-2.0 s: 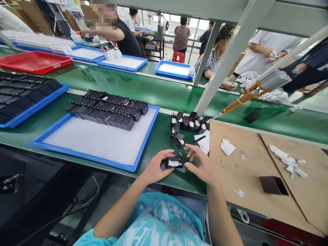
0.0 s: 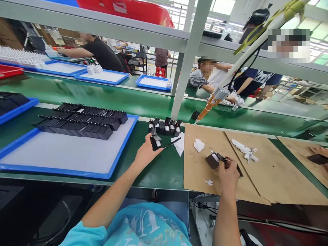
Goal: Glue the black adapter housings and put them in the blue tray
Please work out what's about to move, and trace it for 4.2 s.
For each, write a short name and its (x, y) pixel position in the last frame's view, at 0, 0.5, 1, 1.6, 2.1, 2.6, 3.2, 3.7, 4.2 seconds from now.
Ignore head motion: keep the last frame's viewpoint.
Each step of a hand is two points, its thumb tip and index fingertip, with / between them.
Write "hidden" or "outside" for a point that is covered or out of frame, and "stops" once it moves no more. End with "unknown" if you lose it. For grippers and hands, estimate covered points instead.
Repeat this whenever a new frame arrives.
black adapter housing: (213, 161) (203, 169) (197, 172) (207, 168) (227, 167) (228, 167) (217, 172) (229, 166) (207, 164)
left hand: (161, 148)/(152, 135) (189, 178)/(191, 161) (199, 180)/(203, 165) (185, 171)/(187, 161) (181, 174)/(183, 163) (189, 185)/(194, 175) (189, 192)/(195, 183) (189, 191)/(196, 182) (189, 179)/(193, 167)
right hand: (221, 159)/(225, 157) (207, 165)/(212, 157) (198, 181)/(200, 164) (206, 170)/(210, 168) (215, 167)/(219, 168) (221, 167)/(223, 167) (217, 174)/(221, 174) (232, 166)/(229, 166) (214, 162)/(208, 170)

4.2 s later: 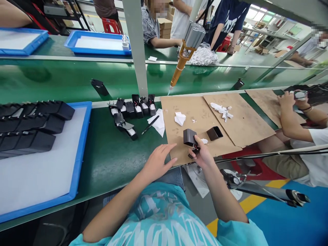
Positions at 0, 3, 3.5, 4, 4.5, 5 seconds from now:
black adapter housing: (190, 138) (204, 155) (225, 151) (229, 145) (236, 147) (227, 145)
left hand: (175, 158)/(177, 145) (106, 138)/(97, 109) (176, 168)/(180, 159) (178, 166)/(183, 157) stops
right hand: (197, 134)/(192, 143) (204, 158)/(211, 153) (228, 152)/(219, 155) (232, 147)/(237, 145) (232, 147)/(236, 146) (226, 147)/(232, 148)

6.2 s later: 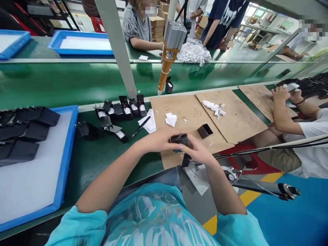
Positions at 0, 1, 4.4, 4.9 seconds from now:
black adapter housing: (179, 141) (171, 138) (218, 133) (225, 133)
left hand: (185, 147)/(190, 134) (172, 148)/(172, 132) unknown
right hand: (180, 145)/(176, 138) (182, 139)/(182, 136) (221, 137)/(227, 137) (223, 135)/(230, 138)

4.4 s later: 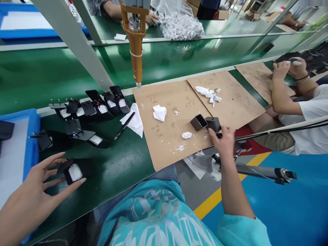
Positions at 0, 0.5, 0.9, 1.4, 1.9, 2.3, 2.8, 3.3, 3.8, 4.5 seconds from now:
black adapter housing: (213, 124) (220, 123) (216, 128) (161, 158) (156, 145) (154, 135) (154, 134) stops
glue-covered circuit board with plug cap: hidden hidden hidden (174, 152) (170, 146) (182, 113) (189, 102) stops
crumpled white tissue: (159, 113) (159, 113) (159, 113) (159, 113) (159, 113) (159, 113) (157, 113) (152, 139) (155, 140) (159, 137)
right hand: (217, 129)/(223, 128) (218, 127)/(226, 129) (222, 133)/(216, 144) (170, 157)/(166, 147) (178, 140)/(176, 141) (188, 104)/(186, 105) (166, 114)/(160, 107) (159, 142)/(154, 139) (157, 142)/(156, 141) (160, 141)/(156, 140)

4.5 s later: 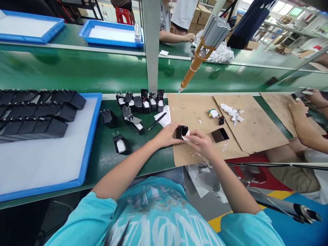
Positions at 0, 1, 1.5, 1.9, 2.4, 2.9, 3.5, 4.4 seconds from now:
black adapter housing: (182, 133) (182, 134) (182, 135) (182, 135) (185, 134) (183, 132) (181, 126) (175, 119)
crumpled white tissue: (187, 137) (183, 125) (189, 140) (182, 126) (194, 145) (190, 133) (197, 132) (199, 131)
left hand: (184, 142)/(184, 129) (184, 142)/(184, 128) (184, 144)/(184, 131) (184, 144)/(182, 131) (185, 142)/(188, 128) (185, 140)/(186, 125) (185, 134)/(184, 120) (180, 121)/(177, 109)
right hand: (186, 140)/(183, 139) (183, 128)/(182, 126) (187, 133)/(191, 137) (183, 129)/(184, 127) (194, 141)/(195, 141) (187, 138)/(187, 136) (204, 134)/(199, 130) (200, 132)/(196, 129)

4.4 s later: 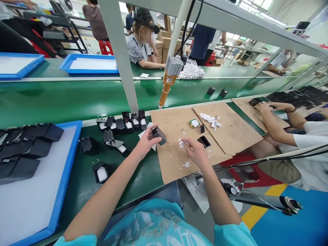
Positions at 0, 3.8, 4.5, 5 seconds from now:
black adapter housing: (159, 135) (168, 124) stops
flat white tissue sheet: (145, 134) (149, 149) (153, 159) (150, 148)
right hand: (184, 144)/(180, 141) (156, 158)/(149, 155) (158, 156)/(154, 154) (157, 156)/(152, 156)

